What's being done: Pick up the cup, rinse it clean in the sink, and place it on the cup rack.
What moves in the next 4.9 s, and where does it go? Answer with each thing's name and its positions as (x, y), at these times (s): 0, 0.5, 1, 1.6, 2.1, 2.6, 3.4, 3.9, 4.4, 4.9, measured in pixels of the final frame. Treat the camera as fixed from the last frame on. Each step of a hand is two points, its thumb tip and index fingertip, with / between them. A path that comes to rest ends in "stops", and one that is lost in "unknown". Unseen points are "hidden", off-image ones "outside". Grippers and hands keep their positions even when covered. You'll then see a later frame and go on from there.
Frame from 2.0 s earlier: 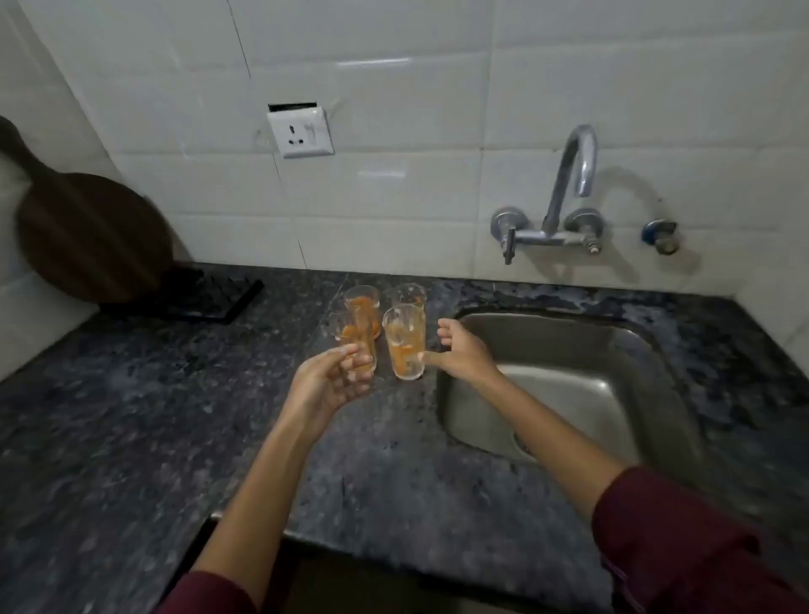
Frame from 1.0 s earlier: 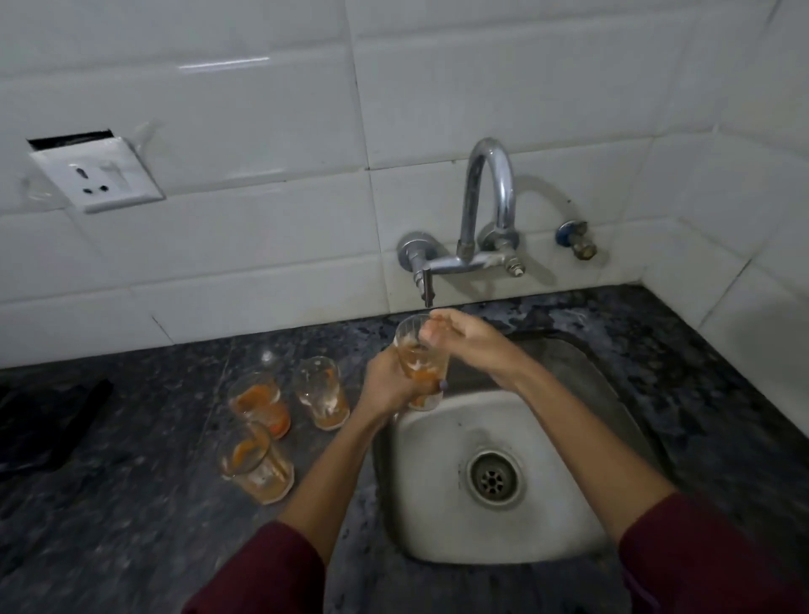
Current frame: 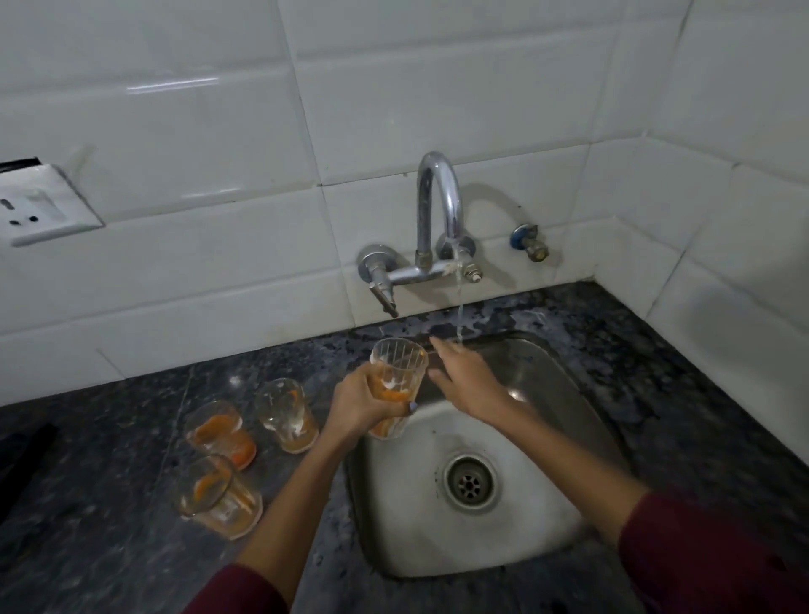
ribbed clear drinking glass: (394, 386) (442, 380) (423, 372) (416, 361) (428, 362) (428, 364) (429, 377) (426, 377) (438, 447) (438, 451)
left hand: (415, 405)/(393, 375) (463, 408)/(445, 365) (401, 345)/(428, 355) (391, 338)/(395, 343) (409, 338)/(415, 345) (408, 342)/(422, 350) (406, 353)/(423, 363) (405, 352)/(423, 367) (439, 401)/(472, 438) (447, 410)/(479, 433)
right hand: (430, 368)/(431, 334) (449, 387)/(443, 380) (434, 385)/(430, 378) (412, 381)/(392, 368) (425, 384)/(404, 365) (429, 382)/(404, 368) (458, 390)/(441, 382) (449, 403)/(426, 387) (444, 414)/(447, 409) (450, 418)/(448, 412)

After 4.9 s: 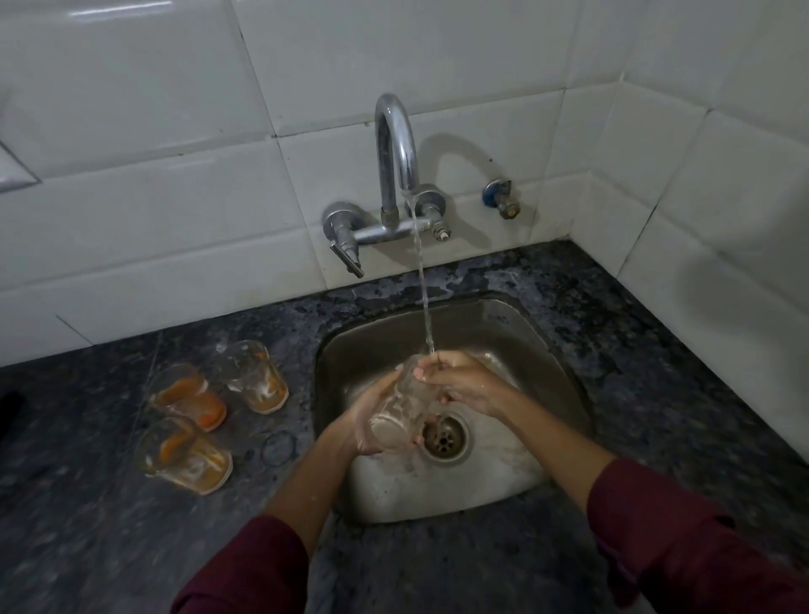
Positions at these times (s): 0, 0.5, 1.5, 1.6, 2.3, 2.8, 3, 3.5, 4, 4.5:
ribbed clear drinking glass: (401, 408) (419, 362) (415, 350) (416, 351) (419, 356) (420, 349) (420, 354) (422, 358) (428, 397) (427, 406)
left hand: (410, 368)/(442, 389) (445, 371)/(420, 339) (439, 360)/(431, 332) (444, 358)/(423, 326) (449, 357)/(420, 320) (446, 344)/(433, 323) (449, 345)/(410, 312) (448, 349)/(431, 326) (457, 373)/(445, 368) (435, 362)/(444, 375)
right hand: (414, 375)/(413, 371) (420, 323)/(415, 342) (428, 294)/(420, 315) (428, 296)/(419, 317) (435, 310)/(420, 323) (433, 295)/(426, 312) (428, 303)/(415, 320) (433, 301)/(426, 321) (433, 343)/(422, 344) (440, 351)/(428, 347)

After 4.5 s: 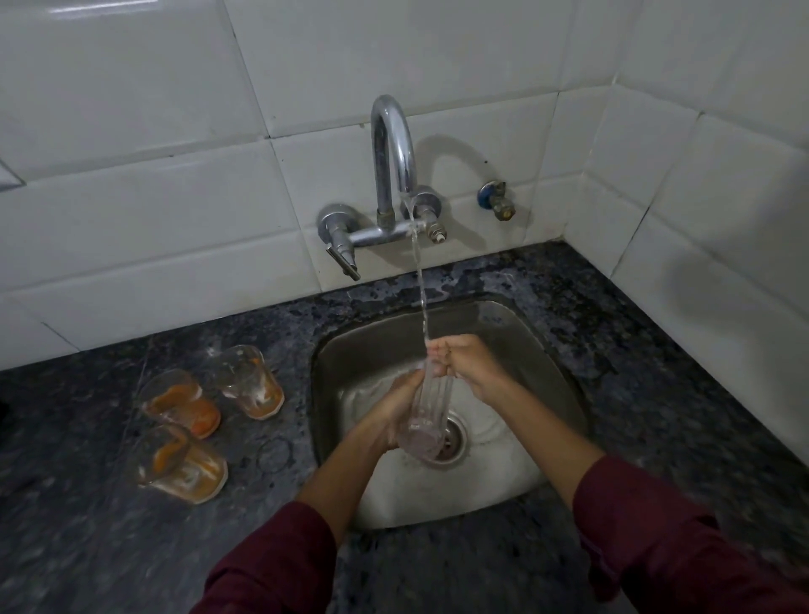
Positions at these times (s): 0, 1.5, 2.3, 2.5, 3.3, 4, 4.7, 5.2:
ribbed clear drinking glass: (426, 409) (411, 329) (417, 332) (419, 335) (415, 390) (432, 326) (455, 359) (466, 380)
left hand: (434, 365)/(442, 378) (373, 271)/(389, 296) (394, 272)/(396, 296) (384, 277)/(396, 295) (439, 383)/(409, 359) (452, 348)/(426, 297) (357, 255)/(337, 259) (355, 308)/(349, 305)
right hand: (438, 354)/(425, 349) (398, 354)/(401, 291) (402, 364)/(412, 281) (413, 337)/(405, 303) (409, 427)/(401, 372) (435, 345)/(433, 325) (459, 388)/(448, 332) (467, 393)/(450, 343)

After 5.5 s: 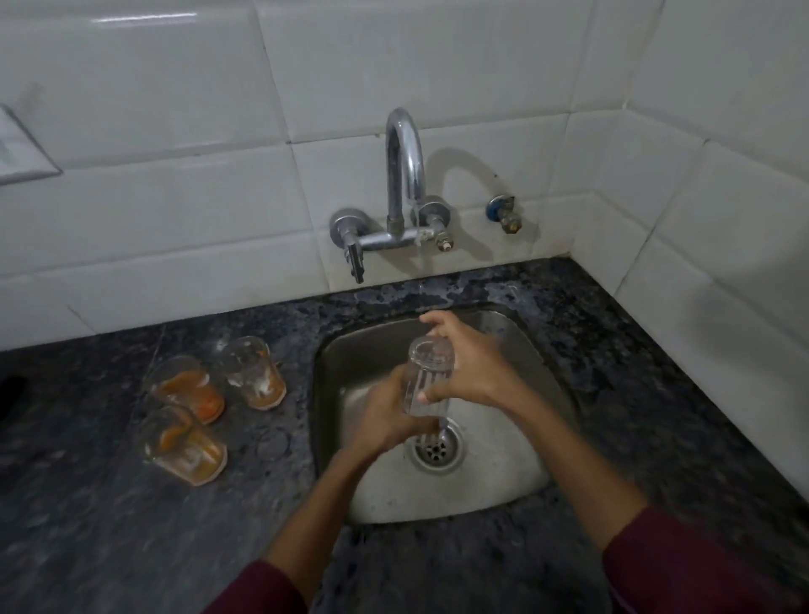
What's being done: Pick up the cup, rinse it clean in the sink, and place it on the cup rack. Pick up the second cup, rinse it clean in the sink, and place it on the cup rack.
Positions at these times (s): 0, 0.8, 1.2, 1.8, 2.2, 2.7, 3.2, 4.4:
ribbed clear drinking glass: (429, 382) (11, 315) outside outside outside outside outside hidden
clear drinking glass: (186, 447) (186, 447) (186, 447) (186, 447) (186, 447) (186, 450) (339, 362) (400, 350)
left hand: (449, 427)/(427, 371) outside outside outside (86, 450)/(74, 408) (220, 459)/(185, 433) (354, 387)/(338, 354) (417, 361)/(396, 330)
right hand: (418, 402)/(419, 322) outside outside outside (32, 365)/(49, 337) (306, 382)/(301, 370) (360, 282)/(378, 267) (412, 340)/(414, 347)

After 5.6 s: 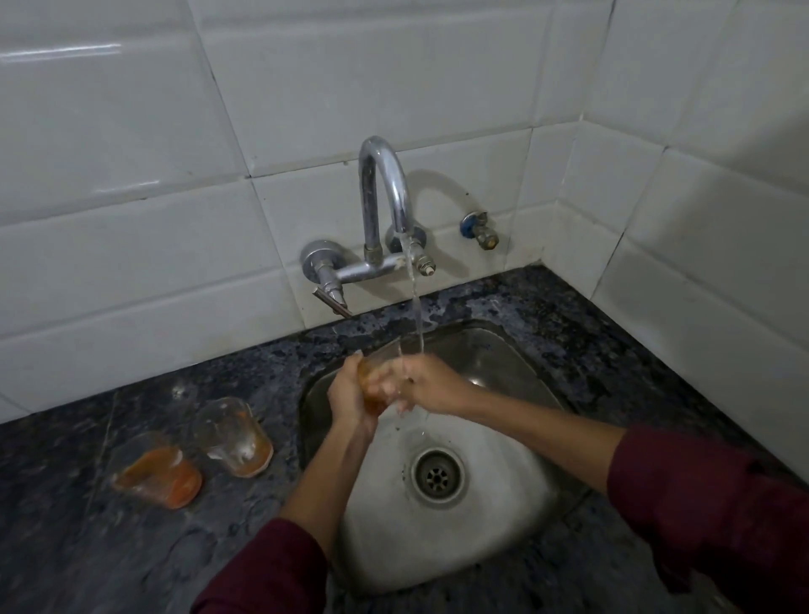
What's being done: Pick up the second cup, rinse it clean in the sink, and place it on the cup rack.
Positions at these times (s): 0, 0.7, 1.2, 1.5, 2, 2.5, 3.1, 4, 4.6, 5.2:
clear drinking glass: (386, 379) (395, 390) (396, 391) (387, 392) (396, 404) (401, 411) (409, 473) (418, 404) stops
left hand: (365, 354)/(376, 360) (375, 364)/(389, 370) (379, 366)/(391, 372) (378, 367)/(394, 375) (380, 381)/(400, 384) (384, 389)/(400, 397) (415, 435)/(442, 478) (448, 404)/(417, 380) (448, 406)/(413, 373) (448, 406)/(403, 355)
right hand: (382, 385)/(370, 379) (418, 406)/(393, 399) (409, 419)/(384, 417) (400, 409)/(382, 401) (427, 402)/(412, 402) (421, 430)/(401, 416) (418, 446)/(419, 444) (417, 364)/(411, 372) (419, 368)/(408, 377) (421, 358)/(412, 370)

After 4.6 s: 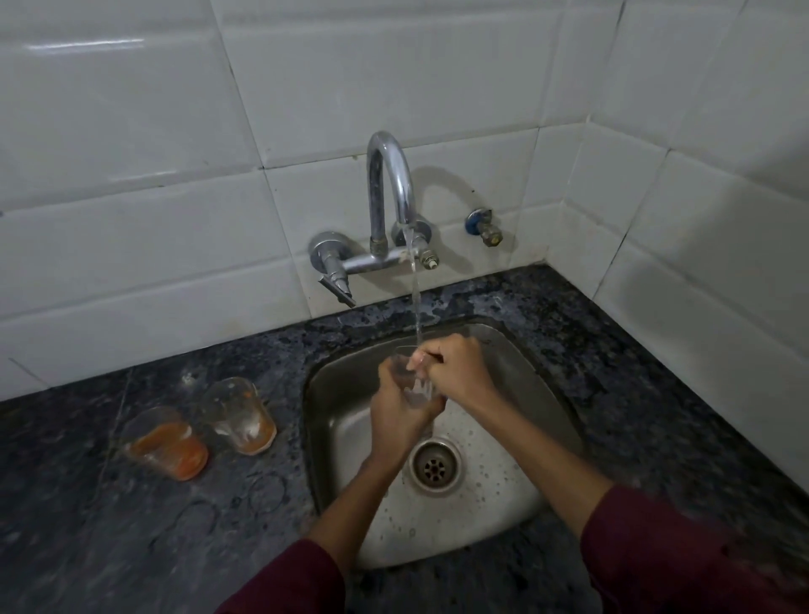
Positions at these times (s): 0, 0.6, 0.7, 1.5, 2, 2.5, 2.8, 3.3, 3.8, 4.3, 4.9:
clear drinking glass: (415, 387) (415, 385) (419, 383) (408, 390) (415, 421) (414, 408) (419, 385) (427, 373) (428, 372) (419, 374) (420, 395)
left hand: (445, 394)/(412, 361) (445, 394)/(404, 344) (451, 391)/(409, 341) (433, 379)/(421, 351) (440, 397)/(436, 393) (399, 369)/(411, 378) (413, 341)/(421, 352) (403, 330)/(417, 345) (400, 330)/(414, 342) (406, 324)/(412, 337) (428, 423)/(404, 345)
right hand: (418, 357)/(408, 365) (420, 347)/(411, 358) (425, 345)/(417, 355) (427, 345)/(418, 356) (421, 372)/(413, 373) (411, 393)/(412, 367) (411, 418)/(417, 333) (408, 400)/(412, 338) (410, 397)/(411, 331) (419, 356)/(395, 371) (417, 437)/(410, 382)

